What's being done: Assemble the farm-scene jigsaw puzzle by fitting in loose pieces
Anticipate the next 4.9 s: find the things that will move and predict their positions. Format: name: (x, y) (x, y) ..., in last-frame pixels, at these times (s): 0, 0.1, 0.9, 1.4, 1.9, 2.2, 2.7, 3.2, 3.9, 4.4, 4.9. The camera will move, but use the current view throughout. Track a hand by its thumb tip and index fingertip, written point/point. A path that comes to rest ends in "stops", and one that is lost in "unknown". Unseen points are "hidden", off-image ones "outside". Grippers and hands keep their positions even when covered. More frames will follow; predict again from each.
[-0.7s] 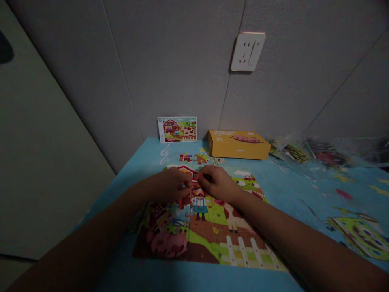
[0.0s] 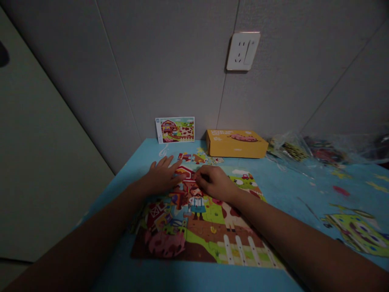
red puzzle piece with orange and purple patch: (178, 197) (178, 197) (178, 197) (178, 197) (179, 194) (180, 194) (167, 177) (170, 168) hidden hidden hidden
red puzzle piece with white stripe and purple-yellow patch: (185, 157) (185, 157) (184, 157) (187, 165) (197, 163) (196, 163) (194, 164) (192, 166) (175, 188) (177, 189) (179, 189)
left hand: (183, 176)/(182, 161) (183, 173)/(181, 159) (185, 159)/(185, 151) (189, 168)/(186, 165) (182, 208)/(181, 185) (185, 205)/(179, 189) (173, 170)/(172, 173) (181, 168)/(179, 166) (175, 182)/(170, 186) (177, 199)/(180, 185) (180, 204)/(186, 189)
right hand: (200, 180)/(196, 183) (200, 180)/(196, 183) (200, 179)/(196, 183) (194, 177)/(199, 181) (200, 171)/(208, 180) (200, 171)/(208, 179) (199, 171)/(208, 180) (196, 175)/(206, 184) (194, 176)/(203, 188) stops

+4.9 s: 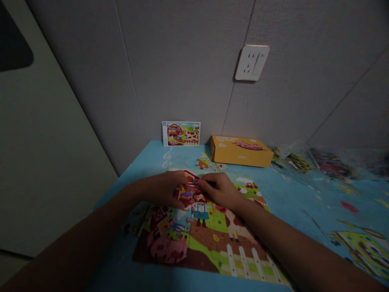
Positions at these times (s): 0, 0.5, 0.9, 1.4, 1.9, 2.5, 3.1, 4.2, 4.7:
left hand: (183, 209)/(189, 194) (184, 206)/(184, 191) (184, 206)/(182, 192) (187, 208)/(179, 195) (185, 205)/(180, 192) (185, 205)/(185, 194) (183, 206)/(182, 195) (169, 234)/(180, 218) (172, 210)/(175, 205)

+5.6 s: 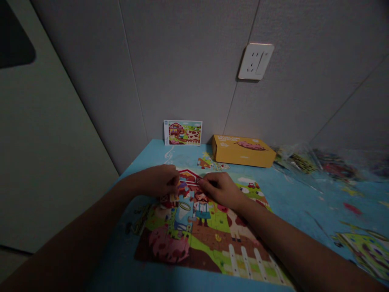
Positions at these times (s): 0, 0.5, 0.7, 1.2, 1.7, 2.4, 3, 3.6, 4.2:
red puzzle piece with white stripe and purple-yellow patch: (186, 192) (186, 192) (182, 191) (172, 188) (164, 185) hidden hidden hidden hidden
red puzzle piece with white barn door: (169, 197) (172, 194) (188, 186) (196, 184) (198, 184) (196, 181) (186, 194) (184, 196) (183, 197)
left hand: (176, 192)/(173, 187) (174, 200)/(171, 191) (190, 186)/(187, 183) (180, 194)/(190, 173) (172, 174)/(180, 165) (186, 180)/(194, 171) (186, 192)/(187, 189) (184, 208)/(190, 192) (181, 212)/(182, 194)
right hand: (200, 182)/(209, 193) (200, 182)/(209, 193) (199, 185)/(203, 192) (199, 184)/(208, 193) (201, 183)/(199, 183) (202, 180)/(200, 184) (203, 176)/(207, 188) (202, 179)/(206, 189) (202, 181)/(203, 190)

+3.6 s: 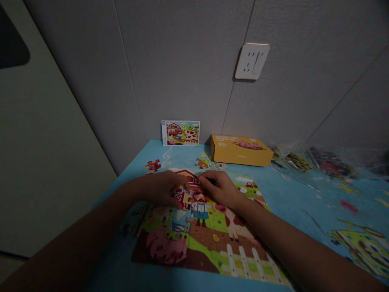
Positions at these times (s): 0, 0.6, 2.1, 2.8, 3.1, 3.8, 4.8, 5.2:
left hand: (182, 208)/(188, 192) (179, 213)/(180, 195) (178, 214)/(184, 197) (180, 191)/(193, 188) (183, 199)/(192, 185) (187, 210)/(191, 195) (185, 208)/(184, 196) (184, 207)/(184, 199)

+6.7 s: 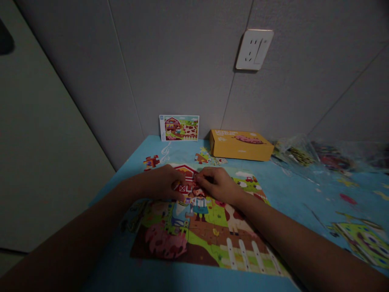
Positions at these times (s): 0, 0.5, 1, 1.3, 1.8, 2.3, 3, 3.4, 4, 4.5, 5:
red puzzle piece with white barn door: (184, 188) (184, 188) (185, 188) (185, 188) (185, 187) (185, 188) (185, 188) (184, 188) (184, 189) (183, 188) (167, 175)
left hand: (185, 199)/(175, 192) (179, 211)/(171, 196) (184, 202)/(187, 194) (184, 202)/(192, 193) (185, 200)/(189, 191) (184, 202)/(183, 201) (185, 203)/(181, 200) (185, 203)/(188, 192) (183, 207)/(187, 186) (183, 206)/(186, 186) (168, 173)/(170, 168)

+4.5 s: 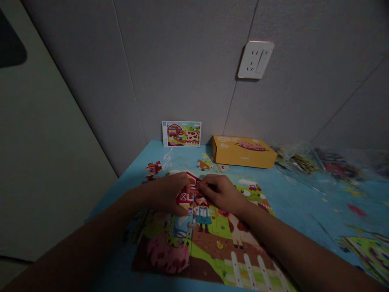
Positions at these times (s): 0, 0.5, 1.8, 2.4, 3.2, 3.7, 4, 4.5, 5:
red puzzle piece with orange and purple patch: (154, 168) hidden (159, 170) (163, 162) (190, 187) stops
red puzzle piece with white barn door: (185, 196) (169, 182) (168, 187) (168, 187) hidden hidden hidden hidden hidden
left hand: (185, 215)/(189, 194) (170, 180)/(172, 175) (163, 177)/(153, 172) (169, 163)/(164, 160) (190, 180)/(197, 177) (186, 178)/(189, 180) stops

